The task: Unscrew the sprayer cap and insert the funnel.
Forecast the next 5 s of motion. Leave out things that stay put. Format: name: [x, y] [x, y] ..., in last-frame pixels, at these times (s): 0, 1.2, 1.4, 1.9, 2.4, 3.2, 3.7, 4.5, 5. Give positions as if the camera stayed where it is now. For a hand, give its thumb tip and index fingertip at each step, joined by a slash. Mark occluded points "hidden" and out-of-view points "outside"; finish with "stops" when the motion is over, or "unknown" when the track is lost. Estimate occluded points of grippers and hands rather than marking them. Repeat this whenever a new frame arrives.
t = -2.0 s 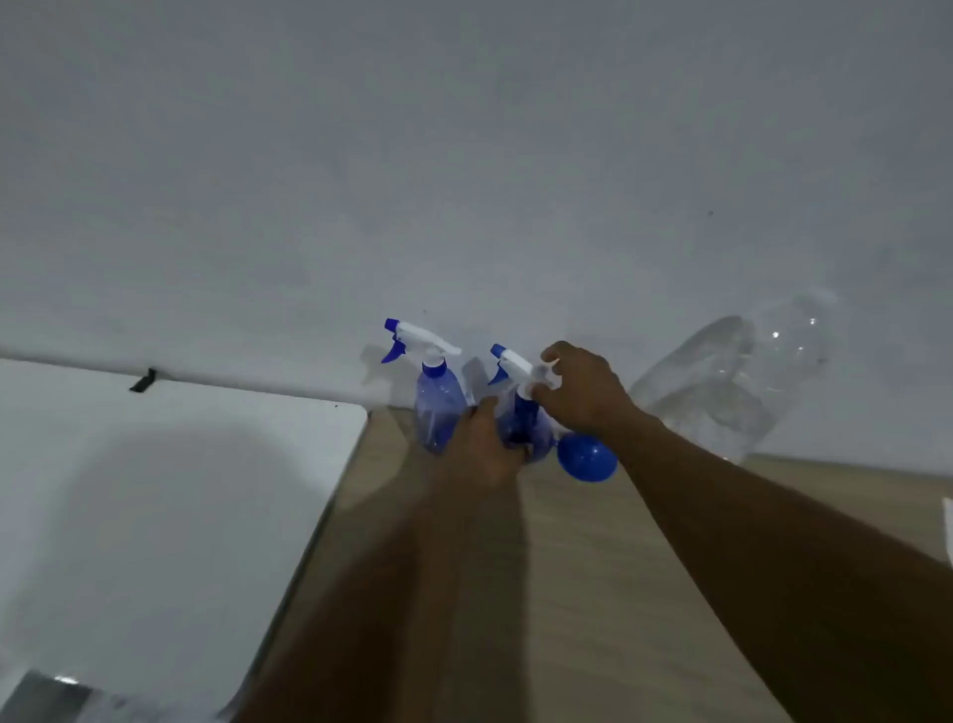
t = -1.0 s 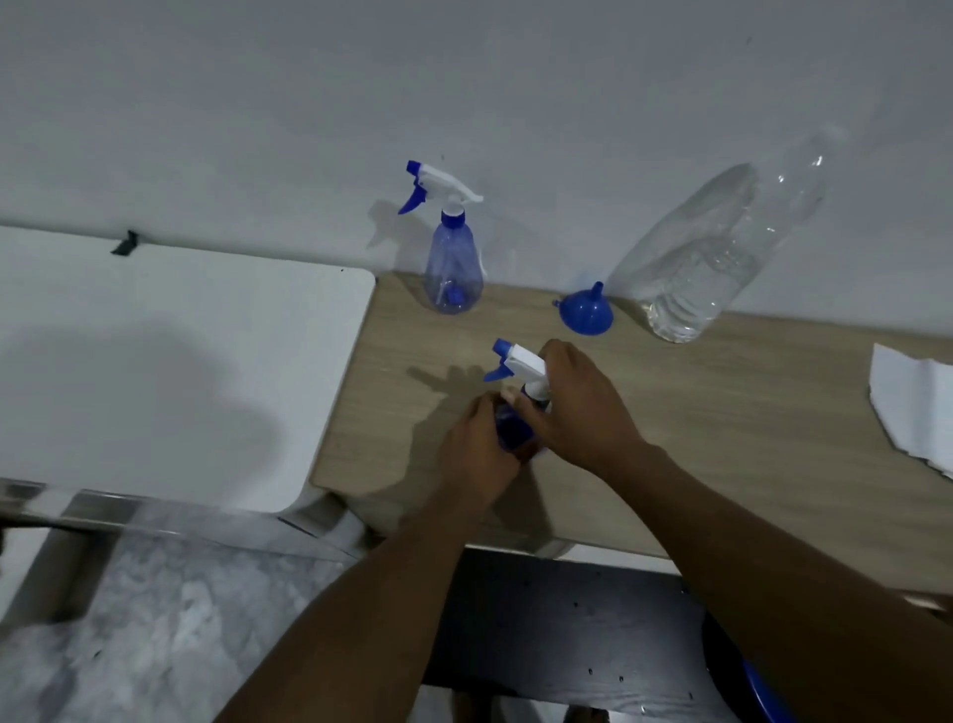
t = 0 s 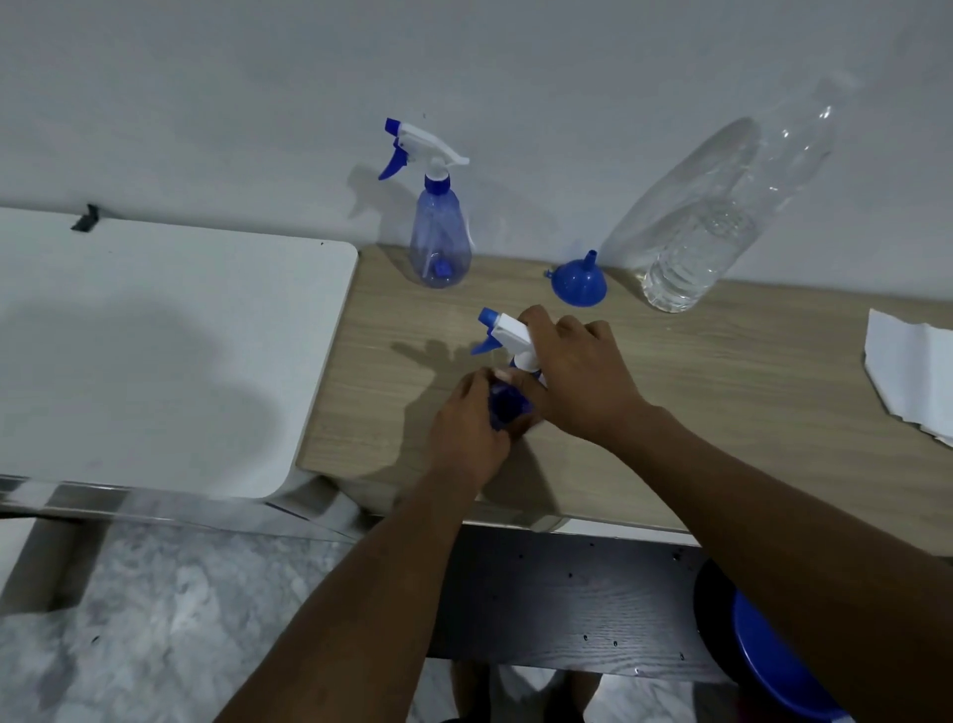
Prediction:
round blue spray bottle: [509, 402] [522, 400] [525, 396] [524, 397] [526, 393] [524, 377] [526, 378] [518, 388] [533, 385]
white sprayer head with light blue trigger: [511, 334] [516, 337] [557, 240] [585, 391] [588, 435] stops
blue plastic funnel: [579, 280] [579, 280] [579, 280] [579, 280] [579, 280] [551, 318] [547, 289] [545, 331] [555, 333]
left hand: [530, 418]/[499, 385] [540, 415]/[505, 376] [544, 414]/[504, 379] [543, 417]/[506, 386] [545, 414]/[509, 378] [542, 396]/[506, 363] [543, 399]/[510, 366] [544, 406]/[505, 352] [607, 442]/[585, 463]
right hand: [501, 374]/[523, 325] [515, 364]/[529, 352] [558, 259]/[590, 280] [601, 405]/[596, 381] [587, 406]/[598, 380] [548, 345]/[554, 306] [530, 288]/[557, 256] [532, 391]/[578, 297] [697, 326]/[705, 340]

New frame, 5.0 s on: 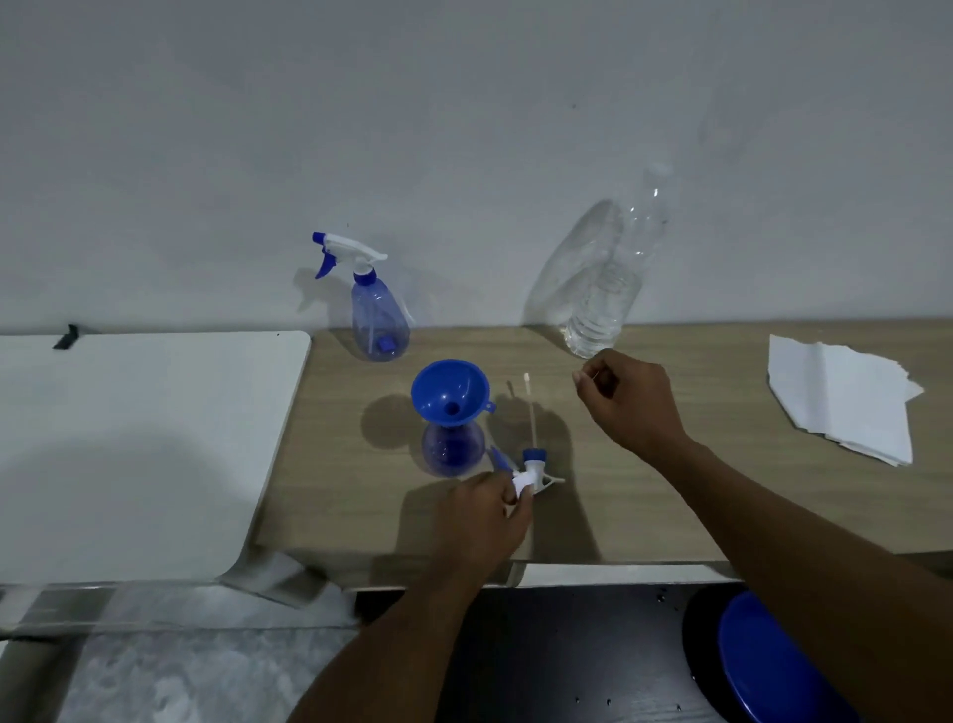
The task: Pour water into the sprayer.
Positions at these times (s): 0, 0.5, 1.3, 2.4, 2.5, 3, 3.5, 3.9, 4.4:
large clear plastic water bottle: [616, 271] [616, 271] [616, 353] [617, 361] [614, 360] [617, 356] [606, 357] [599, 352] [595, 397]
small white bottle cap: [657, 173] [657, 173] [657, 262] [710, 328] [681, 401] [638, 469] stops
left hand: [523, 487]/[504, 508] [657, 288]/[582, 253] [655, 364]/[590, 324] [650, 383]/[601, 333] [649, 382]/[599, 335] [655, 383]/[600, 331] [619, 268]/[576, 289] [377, 368]/[381, 339] [463, 473]/[452, 434]
right hand: [579, 375]/[587, 386] [631, 188]/[643, 155] [619, 256]/[649, 256] [694, 343]/[704, 317] [669, 416]/[675, 395] [636, 447]/[638, 375] [585, 378]/[617, 331] [574, 381]/[594, 314] [575, 436]/[566, 355]

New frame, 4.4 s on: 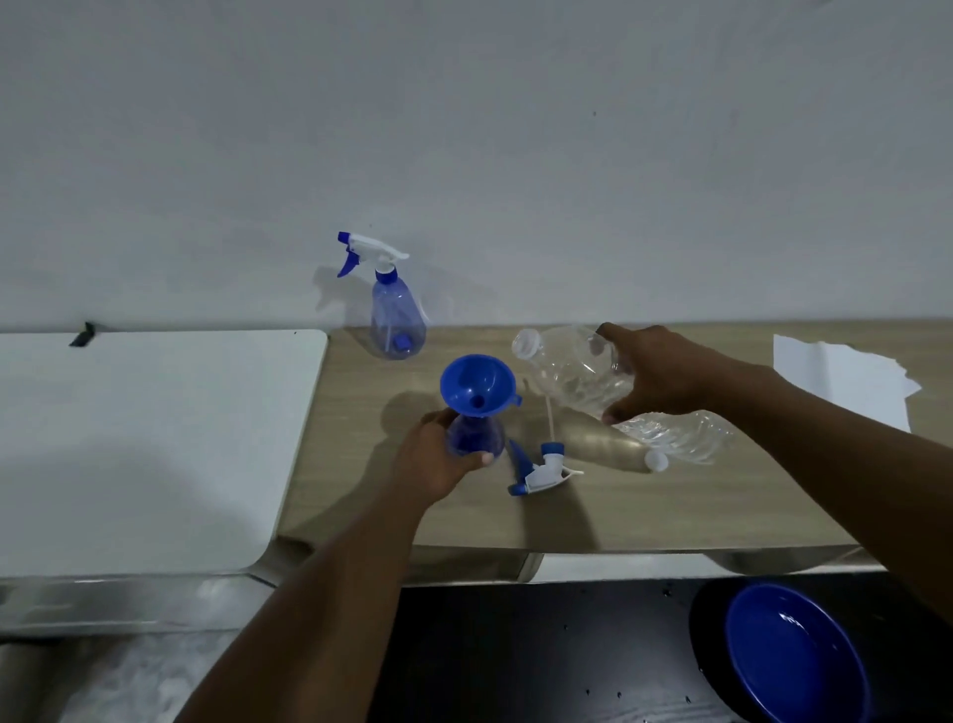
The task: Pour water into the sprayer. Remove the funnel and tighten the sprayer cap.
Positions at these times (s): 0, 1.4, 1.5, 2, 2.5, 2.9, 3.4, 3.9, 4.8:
round blue spray bottle: [475, 437] [475, 440] [475, 440] [476, 440] [475, 441] [474, 441] [476, 440] [475, 439] [454, 442]
blue plastic funnel: [478, 386] [478, 386] [478, 386] [478, 386] [478, 386] [478, 386] [478, 386] [478, 386] [480, 344]
large clear plastic water bottle: [618, 388] [615, 382] [616, 382] [622, 379] [623, 376] [621, 378] [604, 351] [610, 335] [609, 331]
left hand: [490, 463]/[478, 425] [488, 456]/[473, 417] [488, 457]/[474, 417] [488, 457]/[475, 419] [490, 457]/[476, 420] [490, 459]/[477, 422] [487, 459]/[475, 425] [488, 459]/[477, 422] [466, 466]/[450, 423]
right hand: [603, 425]/[592, 347] [614, 408]/[590, 340] [615, 408]/[593, 340] [625, 404]/[603, 336] [625, 399]/[604, 330] [618, 406]/[599, 333] [571, 377]/[608, 314] [571, 350]/[637, 314] [468, 364]/[488, 322]

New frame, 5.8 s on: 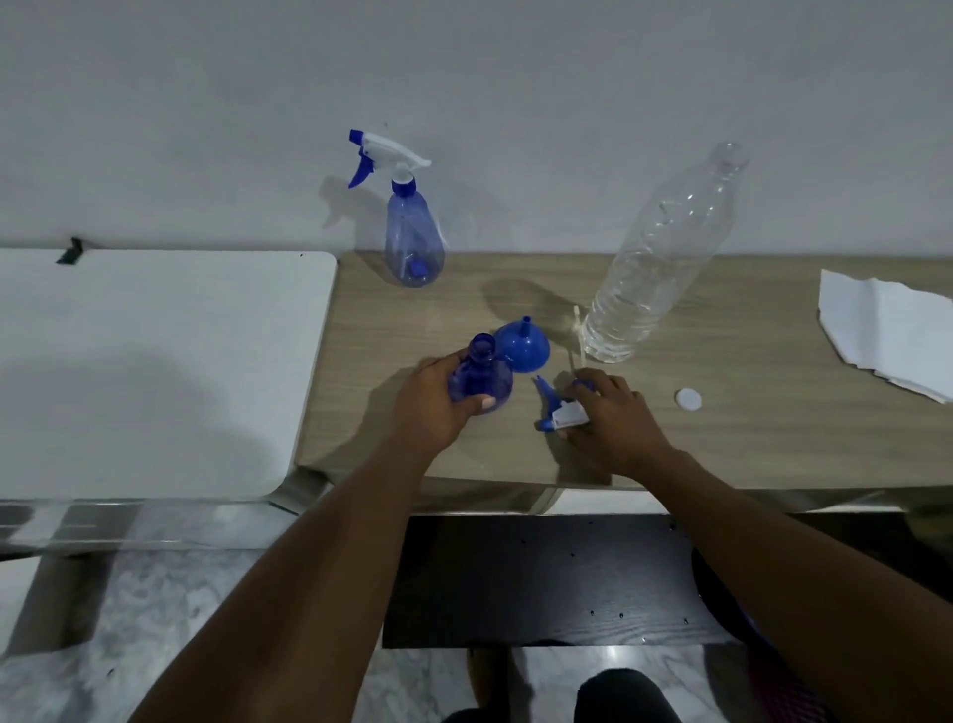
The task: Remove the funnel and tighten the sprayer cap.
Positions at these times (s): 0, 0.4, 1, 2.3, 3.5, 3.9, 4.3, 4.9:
round blue spray bottle: [481, 377] [487, 375] [491, 378] [493, 382] [491, 387] [490, 389] [493, 389] [541, 418]
white sprayer head with light blue trigger: [569, 413] [568, 413] [568, 342] [486, 311] [485, 318] [481, 320] [487, 319] [496, 306]
left hand: [493, 400]/[469, 354] [499, 399]/[476, 351] [502, 401]/[480, 351] [505, 402]/[482, 354] [499, 403]/[478, 376] [493, 405]/[482, 370] [494, 409]/[483, 373] [537, 420]/[524, 386]
right hand: [568, 437]/[567, 394] [562, 432]/[561, 394] [568, 342]/[563, 354] [479, 328]/[499, 318] [483, 360]/[501, 320] [494, 354]/[499, 321] [488, 352]/[501, 319] [477, 319]/[482, 306]

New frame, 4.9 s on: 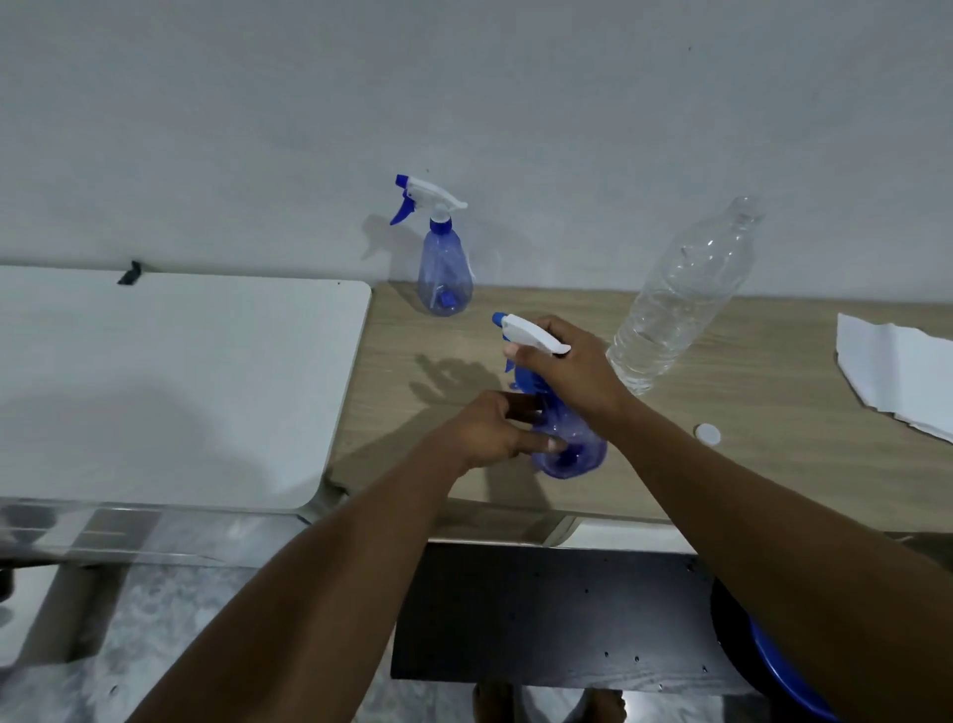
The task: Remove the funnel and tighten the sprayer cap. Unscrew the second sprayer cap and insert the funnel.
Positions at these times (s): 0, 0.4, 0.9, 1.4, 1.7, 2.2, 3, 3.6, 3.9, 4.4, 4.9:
round blue spray bottle: [567, 443] [632, 477] [653, 491] [624, 468] [550, 361] [529, 284] [537, 290] stops
white sprayer head with light blue trigger: [530, 335] [562, 376] [568, 396] [560, 367] [537, 251] [533, 217] [539, 225] stops
tall tapered blue spray bottle: [444, 271] [444, 271] [444, 271] [444, 271] [444, 271] [444, 271] [454, 265] [468, 343] [474, 378] [475, 386] [474, 386]
white sprayer head with dark blue trigger: [429, 197] [429, 197] [429, 197] [429, 197] [429, 197] [429, 197] [437, 188] [440, 266] [446, 300] [453, 310] [451, 313]
left hand: [563, 445]/[549, 413] [448, 422]/[442, 406] [421, 417]/[413, 397] [422, 411]/[415, 391] [425, 400]/[418, 380] [445, 334]/[431, 308] [465, 270]/[434, 239] [472, 327]/[452, 311] [478, 362]/[461, 340] [480, 378]/[464, 349] [479, 378]/[461, 350]
right hand: [510, 346]/[515, 334] [537, 392]/[533, 393] [545, 413]/[560, 428] [538, 369]/[542, 385] [530, 261]/[547, 280] [538, 232]/[542, 230] [457, 208]/[455, 175] [454, 283]/[452, 264] [450, 326]/[461, 292] [454, 356]/[466, 312] [457, 346]/[457, 306]

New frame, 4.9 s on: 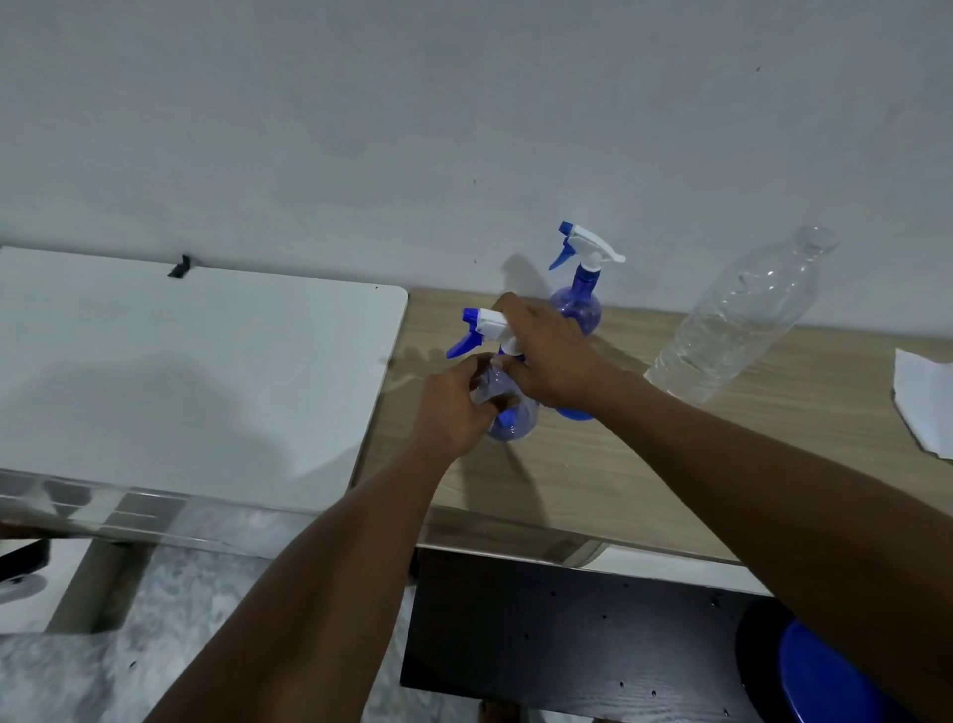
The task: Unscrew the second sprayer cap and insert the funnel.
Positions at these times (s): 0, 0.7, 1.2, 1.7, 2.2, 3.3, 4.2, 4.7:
tall tapered blue spray bottle: [508, 401] [508, 401] [509, 401] [513, 395] [518, 396] [519, 394] [522, 394] [532, 397]
white sprayer head with dark blue trigger: [491, 326] [492, 325] [497, 320] [554, 208] [600, 400] [588, 467] stops
blue plastic funnel: [576, 411] [576, 411] [576, 411] [576, 411] [576, 411] [567, 399] [530, 289] [536, 324]
left hand: [515, 394]/[498, 363] [513, 398]/[495, 363] [513, 399]/[495, 363] [517, 403]/[501, 364] [524, 410]/[505, 367] [523, 409]/[500, 363] [524, 405]/[503, 365] [537, 402]/[516, 361]
right hand: [495, 361]/[498, 320] [503, 360]/[501, 318] [496, 370]/[501, 324] [551, 249]/[549, 232] [619, 414]/[606, 398] [570, 411]/[575, 373] [532, 309]/[561, 291] [540, 370]/[558, 326]

